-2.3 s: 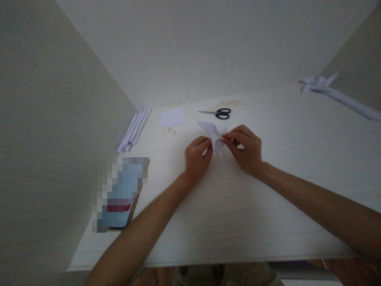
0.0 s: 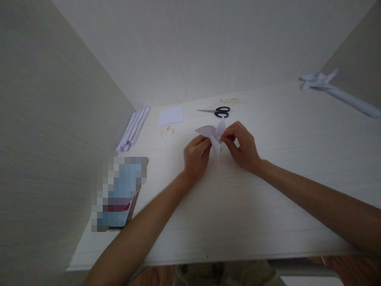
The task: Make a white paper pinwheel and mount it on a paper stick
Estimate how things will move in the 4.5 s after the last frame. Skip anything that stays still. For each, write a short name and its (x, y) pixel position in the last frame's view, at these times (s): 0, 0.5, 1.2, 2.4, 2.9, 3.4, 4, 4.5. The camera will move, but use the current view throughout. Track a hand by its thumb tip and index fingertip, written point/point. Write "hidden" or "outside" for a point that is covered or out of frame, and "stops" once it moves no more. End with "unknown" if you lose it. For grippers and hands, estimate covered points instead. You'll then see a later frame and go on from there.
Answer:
white paper pinwheel head: (217, 137) (216, 137) (216, 136) (214, 135) (217, 137) (216, 136) (216, 138) (205, 135)
left hand: (212, 142)/(217, 146) (212, 142)/(218, 144) (212, 142)/(216, 144) (212, 141)/(215, 142) (213, 143)/(215, 146) (212, 142)/(215, 144) (214, 143)/(216, 144) (202, 141)/(207, 145)
right hand: (225, 138)/(224, 142) (226, 137)/(224, 140) (226, 136)/(224, 140) (224, 138)/(223, 141) (223, 135)/(225, 138) (221, 138)/(220, 140) (219, 141)/(219, 144) (228, 130)/(227, 131)

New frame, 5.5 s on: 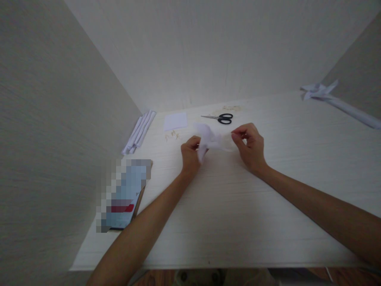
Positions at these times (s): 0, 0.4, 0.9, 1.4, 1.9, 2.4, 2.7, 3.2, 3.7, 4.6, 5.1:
white paper pinwheel head: (208, 140) (206, 137) (207, 139) (217, 144) (218, 143) (218, 143) (218, 141) (220, 141) (221, 136) stops
left hand: (210, 144)/(210, 144) (207, 141)/(209, 142) (208, 145)/(213, 148) (215, 148)/(216, 154) (215, 147)/(217, 155) (215, 152)/(217, 156) (214, 150)/(217, 152) (214, 145)/(215, 153) (205, 141)/(207, 150) (153, 131)/(151, 131) (159, 124)/(156, 121)
right hand: (235, 134)/(234, 135) (236, 134)/(235, 137) (231, 136)/(230, 139) (222, 143)/(224, 143) (221, 144)/(223, 145) (220, 145)/(223, 145) (222, 143)/(224, 145) (222, 142)/(224, 143) (225, 137)/(226, 139) stops

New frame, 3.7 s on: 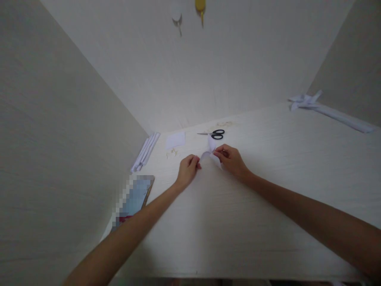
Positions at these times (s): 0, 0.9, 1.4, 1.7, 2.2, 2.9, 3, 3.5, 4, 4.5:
white paper pinwheel head: (210, 153) (208, 153) (209, 152) (216, 147) (219, 146) (215, 151) (215, 151) (213, 150) stops
rolled white paper stick: hidden hidden (152, 142) (176, 146) (199, 181) (199, 191) stops
left hand: (197, 158)/(199, 166) (157, 151)/(155, 151) (161, 145)/(159, 142) (176, 151)/(178, 140) (198, 156)/(203, 154) (204, 163)/(208, 153) (204, 163)/(207, 153) (205, 163)/(207, 155) (207, 163)/(209, 157) (208, 164)/(211, 160)
right hand: (213, 153)/(215, 155) (212, 153)/(214, 155) (213, 152)/(214, 154) (218, 148)/(218, 150) (221, 145)/(220, 148) (217, 150)/(218, 153) (217, 150)/(219, 153) (216, 152)/(219, 154) stops

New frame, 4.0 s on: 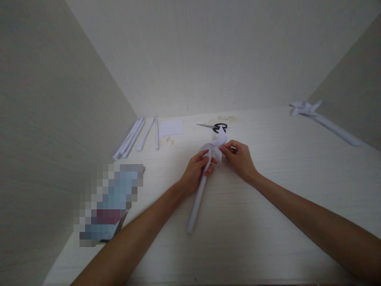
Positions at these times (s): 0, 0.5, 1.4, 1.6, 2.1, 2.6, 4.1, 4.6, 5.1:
white paper pinwheel head: (217, 146) (216, 145) (216, 145) (215, 143) (192, 136) (193, 133) (187, 121) (183, 125) (179, 129)
rolled white paper stick: (201, 189) (202, 189) (203, 187) (203, 187) (203, 182) (202, 179) (205, 162) (194, 170) (189, 173)
left hand: (212, 158)/(214, 152) (213, 159)/(216, 154) (211, 158)/(214, 151) (209, 156)/(212, 151) (195, 147)/(197, 146) (199, 147)/(201, 146) (209, 153)/(209, 150) (209, 155)/(210, 153) (207, 155)/(208, 154)
right hand: (220, 148)/(223, 153) (221, 148)/(223, 152) (220, 148)/(221, 147) (223, 144)/(224, 145) (202, 177)/(214, 179) (203, 182)/(213, 183) (208, 165)/(216, 165) (208, 168)/(213, 166) (208, 166)/(211, 166)

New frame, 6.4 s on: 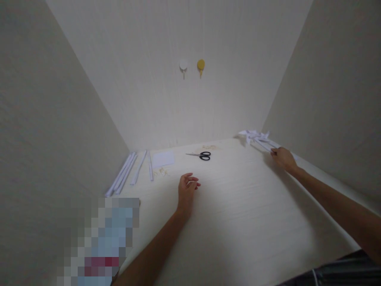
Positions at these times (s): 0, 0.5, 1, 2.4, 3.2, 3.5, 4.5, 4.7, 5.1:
left hand: (195, 182)/(192, 175) (195, 182)/(192, 175) (195, 182)/(193, 176) (198, 183)/(199, 185) (173, 163)/(175, 163) (172, 164)/(170, 163) (170, 161)/(169, 163) (170, 159)/(169, 161) (168, 154)/(168, 157)
right hand: (272, 153)/(270, 154) (270, 155)/(267, 154) (269, 154)/(266, 154) (202, 180)/(201, 180) (202, 178)/(201, 179) (202, 177)/(201, 179) (201, 180)/(199, 181) stops

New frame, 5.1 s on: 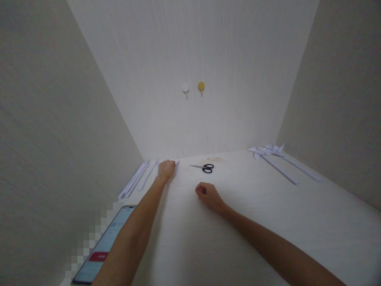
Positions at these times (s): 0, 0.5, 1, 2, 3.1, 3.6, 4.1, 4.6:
white paper square: (174, 165) (193, 175) (197, 198) (207, 203) (207, 200) (222, 214) (210, 197) (221, 180)
left hand: (173, 164)/(173, 167) (191, 183)/(190, 184) (206, 215)/(208, 213) (198, 213)/(201, 199) (199, 221)/(201, 206) (203, 240)/(212, 222) (206, 238)/(210, 216) (204, 235)/(209, 216)
right hand: (199, 192)/(196, 193) (204, 188)/(203, 182) (207, 211)/(203, 210) (223, 202)/(218, 205) (222, 202)/(211, 201) (223, 200)/(230, 208) (219, 194)/(217, 184) (232, 184)/(231, 184)

